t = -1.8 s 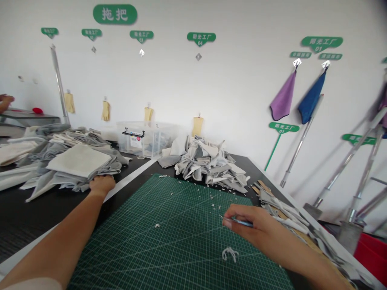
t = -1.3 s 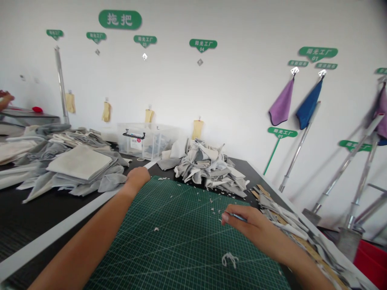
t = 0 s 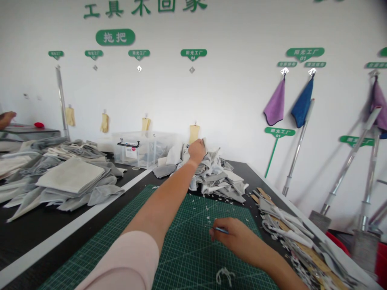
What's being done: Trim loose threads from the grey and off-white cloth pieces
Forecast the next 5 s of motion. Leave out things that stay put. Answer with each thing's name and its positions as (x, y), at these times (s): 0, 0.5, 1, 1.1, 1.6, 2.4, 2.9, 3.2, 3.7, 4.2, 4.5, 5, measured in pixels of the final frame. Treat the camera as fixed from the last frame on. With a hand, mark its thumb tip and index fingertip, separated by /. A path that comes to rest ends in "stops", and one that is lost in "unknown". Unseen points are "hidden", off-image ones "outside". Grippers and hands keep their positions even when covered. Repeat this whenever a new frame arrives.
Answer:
grey and off-white cloth piece: (201, 151) (204, 168) (211, 213) (208, 227) (203, 251) (205, 254) (208, 252) (207, 247) (207, 229) (206, 257) (206, 265) (214, 264)
small blue thread cutter: (221, 230) (219, 229) (233, 207) (236, 203) (216, 224) (220, 234) (222, 230) (225, 227) (237, 208) (218, 224) (216, 225) (223, 220)

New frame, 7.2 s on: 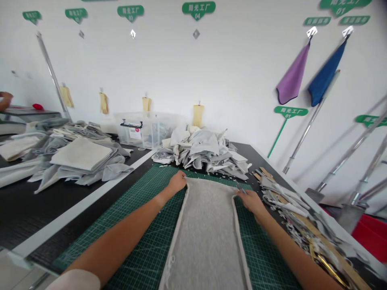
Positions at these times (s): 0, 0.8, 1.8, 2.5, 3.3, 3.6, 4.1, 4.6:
grey and off-white cloth piece: (207, 235) (206, 236) (202, 237) (202, 248) (203, 251) stops
small blue thread cutter: (242, 191) (243, 193) (213, 180) (207, 186) (207, 186) (206, 187) (206, 188) (209, 185)
right hand: (237, 188)/(242, 197) (239, 191)/(239, 194) (209, 178)/(210, 185) (205, 185)/(206, 190) (205, 185)/(206, 191) (204, 186)/(206, 191) (204, 186)/(205, 192) (207, 183)/(207, 190)

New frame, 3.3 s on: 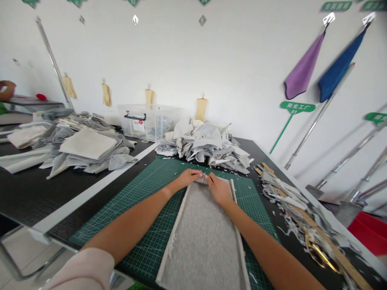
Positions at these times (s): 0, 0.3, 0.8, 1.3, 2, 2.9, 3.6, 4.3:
small blue thread cutter: (209, 178) (209, 178) (209, 179) (212, 177) (225, 173) (244, 187) (245, 191) (230, 192)
left hand: (203, 175)/(205, 177) (202, 176)/(204, 178) (202, 177)/(203, 180) (203, 176)/(204, 178) (184, 168)/(185, 169) (229, 200)/(229, 192) (225, 201)/(225, 191) (218, 182)/(220, 175)
right hand: (208, 177)/(209, 182) (207, 177)/(208, 182) (207, 178)/(208, 183) (210, 175)/(210, 181) (223, 171)/(222, 178) (239, 181)/(237, 193) (240, 188)/(245, 192) (226, 191)/(227, 194)

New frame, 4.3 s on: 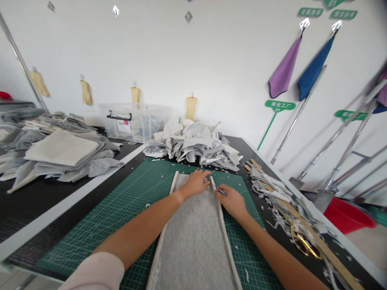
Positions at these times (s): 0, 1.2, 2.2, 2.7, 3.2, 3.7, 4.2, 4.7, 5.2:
small blue thread cutter: (221, 192) (224, 190) (226, 189) (227, 189) (227, 188) stops
left hand: (208, 182)/(211, 175) (215, 184)/(214, 184) (218, 191)/(216, 190) (218, 190)/(217, 189) (219, 191)/(218, 190) (219, 190)/(217, 190) (219, 190)/(217, 192) (217, 187)/(213, 190) (219, 187)/(215, 190)
right hand: (217, 191)/(218, 193) (221, 186)/(219, 188) (221, 185)/(217, 188) (220, 186)/(219, 188) (220, 186)/(217, 186) stops

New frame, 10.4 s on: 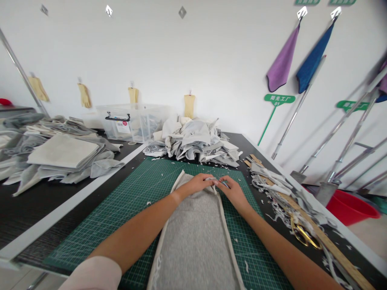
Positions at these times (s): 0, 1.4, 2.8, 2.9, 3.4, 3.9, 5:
grey and off-white cloth piece: (196, 236) (196, 237) (196, 235) (196, 234) (195, 230) (188, 228) (190, 229)
left hand: (217, 182)/(215, 186) (214, 178)/(215, 179) (198, 162)/(199, 163) (193, 163)/(194, 163) (194, 178)/(194, 176) (178, 173)/(179, 172) (203, 204)/(209, 192)
right hand: (218, 181)/(220, 185) (216, 188)/(215, 189) (218, 187)/(216, 187) (219, 186)/(217, 186) (226, 181)/(224, 182) stops

